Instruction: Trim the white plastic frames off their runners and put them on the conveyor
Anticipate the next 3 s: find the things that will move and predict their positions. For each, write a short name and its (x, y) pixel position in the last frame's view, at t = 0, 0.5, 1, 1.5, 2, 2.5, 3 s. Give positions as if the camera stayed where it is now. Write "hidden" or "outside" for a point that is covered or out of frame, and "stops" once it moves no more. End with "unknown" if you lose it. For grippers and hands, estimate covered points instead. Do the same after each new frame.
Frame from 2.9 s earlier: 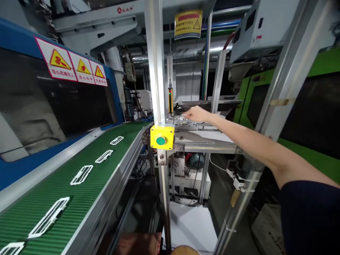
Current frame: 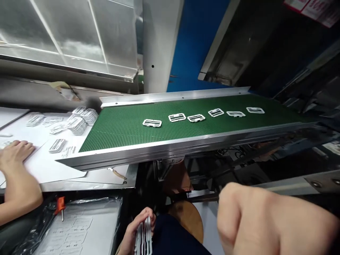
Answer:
white plastic frame: (152, 123) (152, 123) (148, 121) (113, 236) (134, 214) (138, 210) (140, 210)
stack of white plastic frames: (143, 237) (131, 241) (116, 246) (98, 252) (117, 236) (124, 231) (126, 233)

